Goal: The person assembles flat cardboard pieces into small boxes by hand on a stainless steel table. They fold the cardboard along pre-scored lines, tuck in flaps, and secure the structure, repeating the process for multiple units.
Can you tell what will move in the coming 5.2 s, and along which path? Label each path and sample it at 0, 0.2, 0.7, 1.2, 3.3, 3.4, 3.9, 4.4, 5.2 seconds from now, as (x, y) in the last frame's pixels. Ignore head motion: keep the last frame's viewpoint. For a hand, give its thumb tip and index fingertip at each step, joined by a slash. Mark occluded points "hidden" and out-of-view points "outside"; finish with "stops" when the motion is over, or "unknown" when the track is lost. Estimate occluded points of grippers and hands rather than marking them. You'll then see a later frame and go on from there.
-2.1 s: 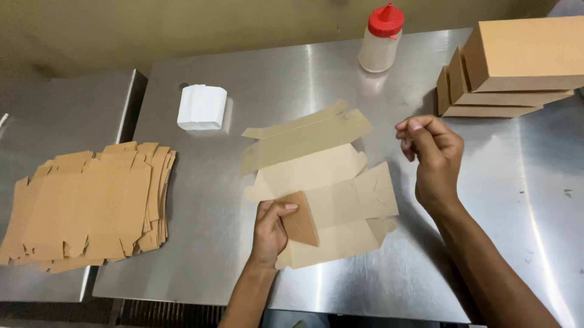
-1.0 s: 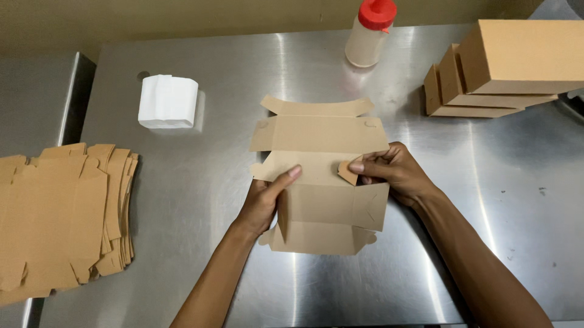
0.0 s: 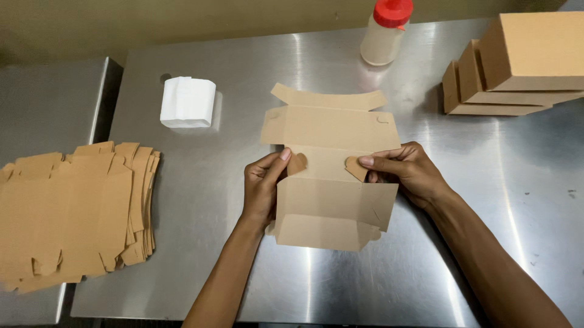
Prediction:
brown cardboard box blank: (328, 173) (328, 173) (331, 177) (328, 173) (327, 162) (327, 164) (306, 162) (290, 143) (301, 140)
left hand: (284, 161)/(291, 163) (287, 155)/(292, 153) (305, 172)/(308, 176) (302, 170)/(306, 174) (284, 161)/(296, 152) (284, 160)/(296, 152) (254, 151)/(282, 154) (253, 151)/(268, 139) (247, 142)/(265, 132)
right hand: (363, 161)/(361, 161) (358, 169)/(358, 173) (359, 178)/(360, 184) (366, 166)/(357, 172) unknown

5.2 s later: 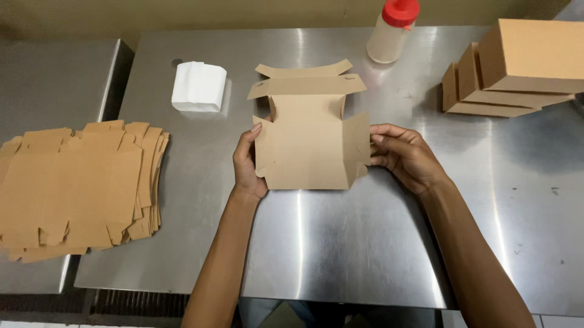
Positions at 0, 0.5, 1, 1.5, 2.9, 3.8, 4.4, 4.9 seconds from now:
brown cardboard box blank: (308, 126) (322, 133) (330, 135) (333, 138) (322, 138) (317, 126) (319, 128) (342, 134)
left hand: (257, 124)/(274, 116) (270, 128)/(290, 121) (284, 140)/(299, 141) (299, 144)/(308, 143) (296, 169)/(300, 163) (290, 150)/(291, 134) (261, 135)/(246, 119) (318, 165)/(336, 154)
right hand: (377, 140)/(364, 134) (351, 152)/(351, 154) (355, 146)/(365, 157) (360, 137)/(355, 149) (362, 166)/(357, 168) (345, 163)/(353, 135) (376, 147)/(354, 131) (367, 171)/(340, 160)

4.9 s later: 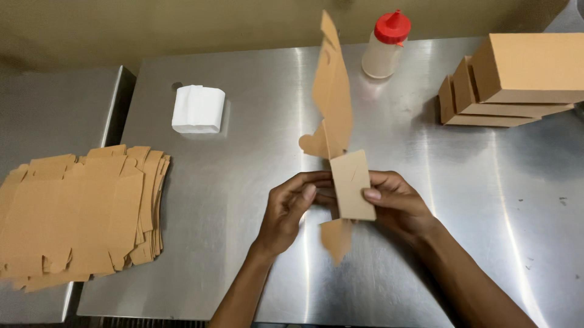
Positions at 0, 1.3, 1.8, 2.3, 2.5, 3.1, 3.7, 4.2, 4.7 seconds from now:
brown cardboard box blank: (338, 155) (314, 149) (311, 145) (318, 148) (318, 149) (324, 152) (326, 155) (319, 148) (312, 144)
left hand: (314, 187)/(333, 174) (277, 162)/(285, 153) (286, 162)/(291, 154) (281, 162)/(288, 157) (279, 161)/(290, 161) (289, 167)/(300, 169) (296, 174)/(305, 174) (278, 160)/(286, 171) (264, 152)/(281, 161)
right hand: (365, 190)/(338, 180) (367, 165)/(334, 159) (363, 156)/(371, 154) (353, 169)/(348, 165) (349, 173)/(349, 171) (360, 158)/(357, 160) (363, 153)/(359, 154) (355, 158)/(350, 160) (350, 163)/(348, 166)

